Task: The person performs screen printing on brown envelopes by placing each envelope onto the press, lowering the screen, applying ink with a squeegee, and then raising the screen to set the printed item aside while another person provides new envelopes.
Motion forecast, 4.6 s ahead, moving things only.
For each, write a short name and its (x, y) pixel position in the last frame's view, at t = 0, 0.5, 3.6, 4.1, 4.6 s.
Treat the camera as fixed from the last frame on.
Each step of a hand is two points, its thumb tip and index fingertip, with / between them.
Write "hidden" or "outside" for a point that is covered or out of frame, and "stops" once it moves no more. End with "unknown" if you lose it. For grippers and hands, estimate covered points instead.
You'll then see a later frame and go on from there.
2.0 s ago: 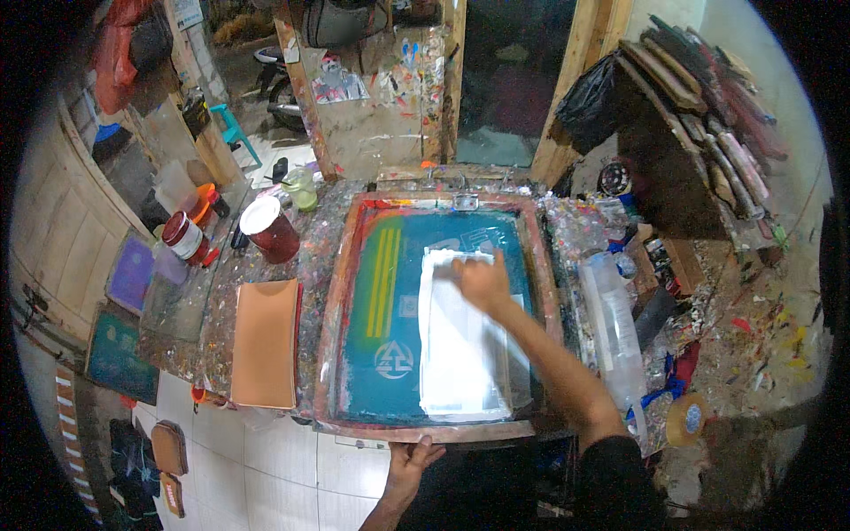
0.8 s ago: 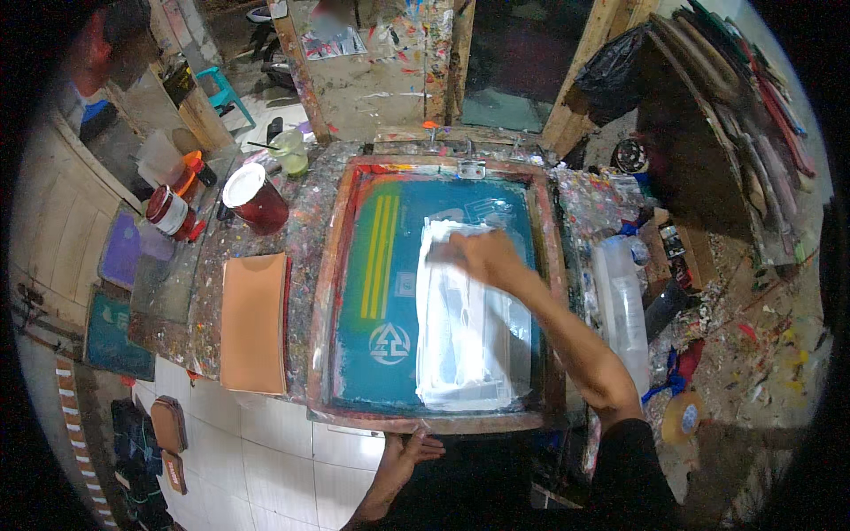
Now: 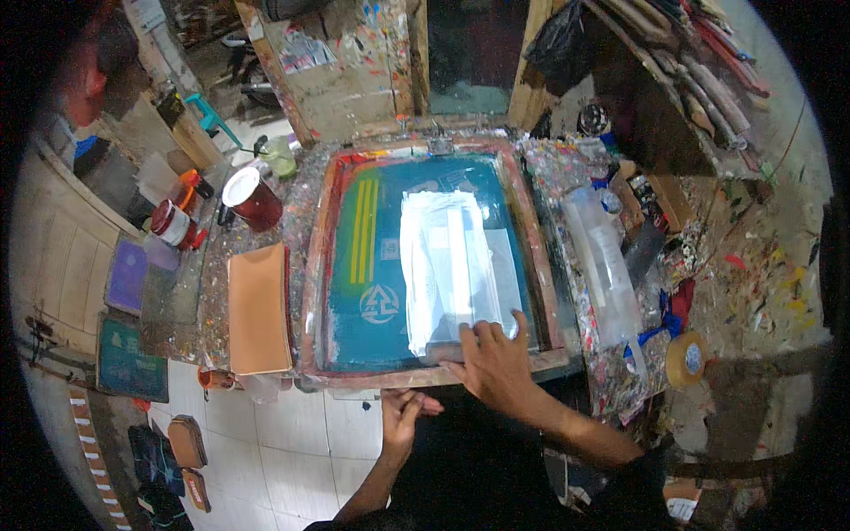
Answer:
wooden screen printing frame with teal mesh: (425, 263) (409, 169) (402, 83) (394, 85) (422, 254)
small squeegee: (458, 352) (434, 104) hidden hidden (462, 346)
left hand: (418, 395)/(414, 389) (428, 204)/(426, 186) (444, 351)/(442, 311) (446, 349)/(439, 311) (385, 377)/(364, 360)
right hand: (445, 363)/(470, 339) (407, 123)/(485, 109) outside outside (448, 370)/(480, 343)

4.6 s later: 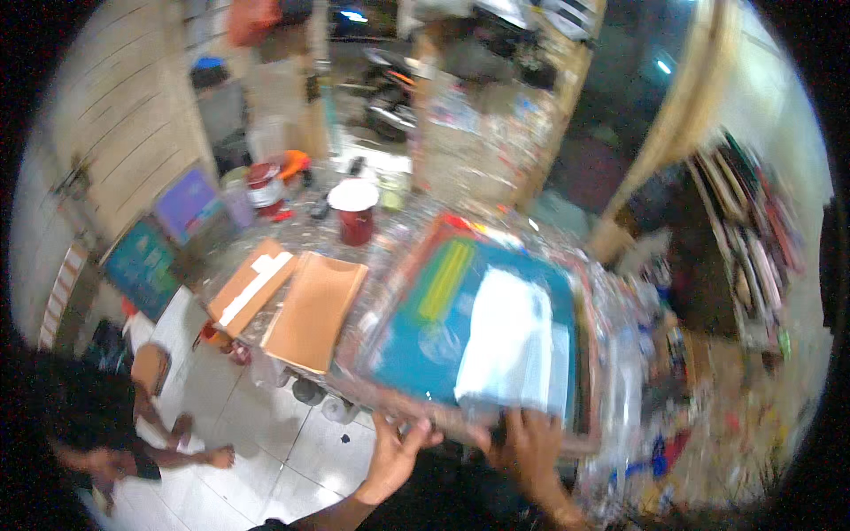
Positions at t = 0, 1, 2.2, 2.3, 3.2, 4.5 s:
wooden screen printing frame with teal mesh: (475, 332) (466, 347) (466, 347) (466, 347) (466, 347) (475, 345)
small squeegee: (494, 416) (473, 431) (473, 431) (473, 431) (464, 427) (484, 414)
red cup of white ink: (353, 210) (407, 243) (475, 256) (475, 259) (341, 222) (368, 230)
left hand: (417, 418)/(398, 398) (415, 274)/(378, 222) (460, 278)/(476, 235) (464, 280)/(482, 237) (356, 231)/(310, 213) (409, 440)/(403, 421)
right hand: (475, 431)/(510, 417) (429, 256)/(442, 275) (564, 292)/(563, 301) (568, 279)/(567, 287) (469, 452)/(471, 429) (485, 425)/(495, 405)

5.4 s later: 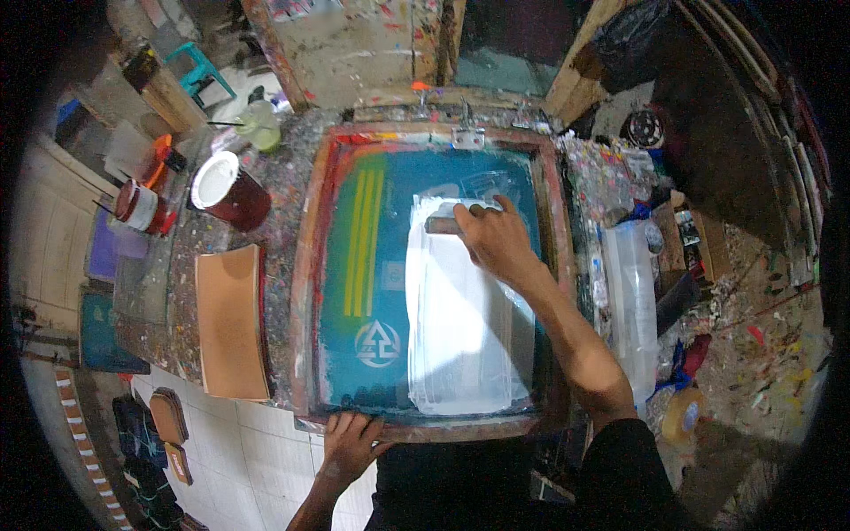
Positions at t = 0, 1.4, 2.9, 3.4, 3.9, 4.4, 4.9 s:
wooden screen printing frame with teal mesh: (432, 281) (409, 205) (457, 55) (442, 51) (426, 46) (383, 73) (450, 294)
small squeegee: (454, 224) (600, 239) hidden hidden hidden hidden (466, 403)
brown envelope: hidden hidden (497, 241) (467, 312) (471, 311) (455, 326) hidden
left hand: (391, 446)/(380, 423) (392, 284)/(427, 275) (436, 274)/(439, 235) (451, 383)/(455, 347) (450, 377)/(459, 344) (444, 383)/(451, 349) (388, 441)/(376, 396)
right hand: (473, 229)/(465, 217) (501, 295)/(665, 225) unknown

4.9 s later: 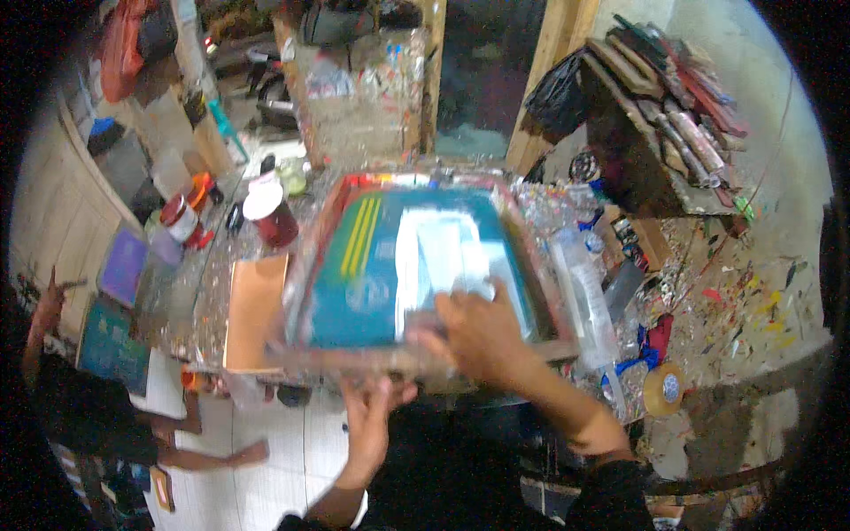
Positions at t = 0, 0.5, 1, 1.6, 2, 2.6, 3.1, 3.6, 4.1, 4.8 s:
wooden screen printing frame with teal mesh: (425, 272) (412, 291) (418, 296) (415, 261) (385, 183) (386, 129) (429, 138) (419, 166) (407, 202) (410, 288)
small squeegee: (436, 323) (434, 242) (433, 345) (445, 312) (429, 124) hidden hidden hidden (435, 164) (430, 239)
brown envelope: hidden hidden hidden hidden (467, 234) (234, 304) (298, 267) (298, 267) hidden hidden
brown envelope: hidden hidden hidden hidden (414, 262) (414, 262) (448, 271) (446, 297) (440, 301) hidden
left hand: (380, 385)/(372, 359) (377, 406)/(397, 401) (396, 419)/(400, 412) (375, 362)/(377, 344) (444, 265)/(451, 256) (200, 247)/(192, 244) (433, 336)/(431, 305) (429, 366)/(430, 332) (431, 358)/(407, 313) (400, 404)/(398, 397)
right hand: (420, 334)/(444, 303) (428, 249)/(431, 237) (442, 348)/(439, 336) (425, 326)/(471, 305) (423, 140)/(480, 133) (444, 40)/(444, 32) (413, 25)/(424, 21) unknown

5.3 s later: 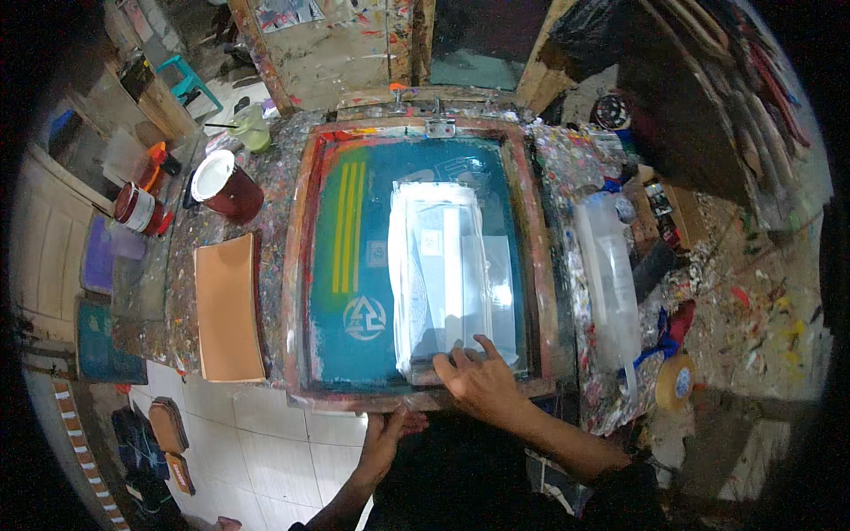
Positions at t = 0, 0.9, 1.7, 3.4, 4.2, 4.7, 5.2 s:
wooden screen printing frame with teal mesh: (418, 263) (418, 264) (364, 176) (405, 48) (412, 36) (429, 61) (417, 41)
small squeegee: (438, 372) (441, 376) (454, 55) hidden hidden hidden hidden
brown envelope: hidden hidden (473, 213) (165, 321) stops
brown envelope: hidden hidden hidden (406, 304) (421, 311) (442, 282) (442, 286)
left hand: (402, 407)/(408, 404) (402, 407)/(406, 405) (463, 212)/(459, 195) (451, 308)/(440, 282) (377, 330)/(352, 318) (411, 335)/(410, 325) (438, 364)/(432, 319)
right hand: (444, 373)/(446, 353) (447, 375)/(445, 357) (408, 75)/(546, 70) unknown

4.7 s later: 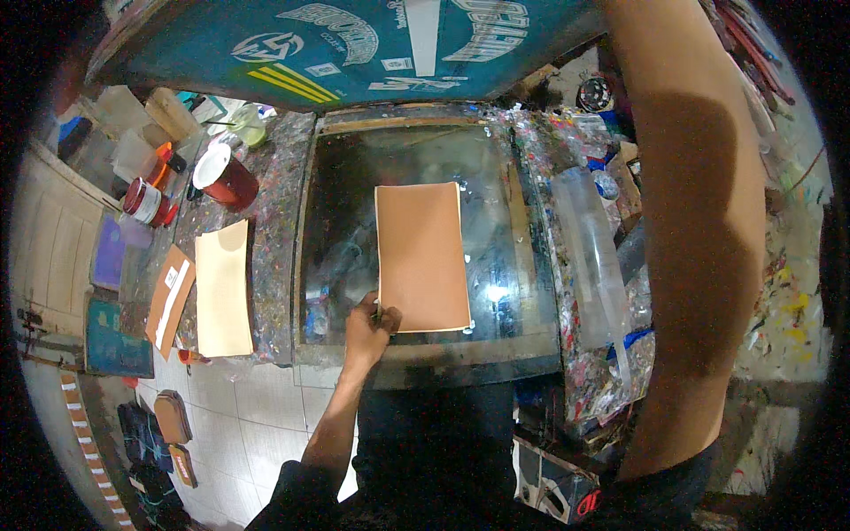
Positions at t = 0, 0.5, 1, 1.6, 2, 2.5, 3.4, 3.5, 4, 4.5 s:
wooden screen printing frame with teal mesh: (372, 46) (365, 32) (345, 41) (395, 239) (399, 240) (398, 240) (396, 247) (393, 246) (394, 238) (402, 245)
small squeegee: hidden hidden hidden (416, 307) (411, 234) (424, 167) (430, 343) (419, 319) (417, 245) (418, 212)
left hand: (393, 309)/(392, 301) (419, 339)/(412, 294) (417, 326)/(400, 276) (380, 370)/(368, 359) (388, 383)/(383, 376) (384, 392)/(384, 384) (381, 375)/(382, 372) (382, 376)/(384, 375) (383, 377)/(385, 372) (382, 388)/(383, 382)
right hand: outside outside outside (411, 309)/(411, 293) (415, 244)/(418, 222) (431, 173)/(430, 152) (437, 351)/(426, 329) (428, 317)/(423, 304) (419, 260)/(423, 233) (429, 217)/(424, 199)

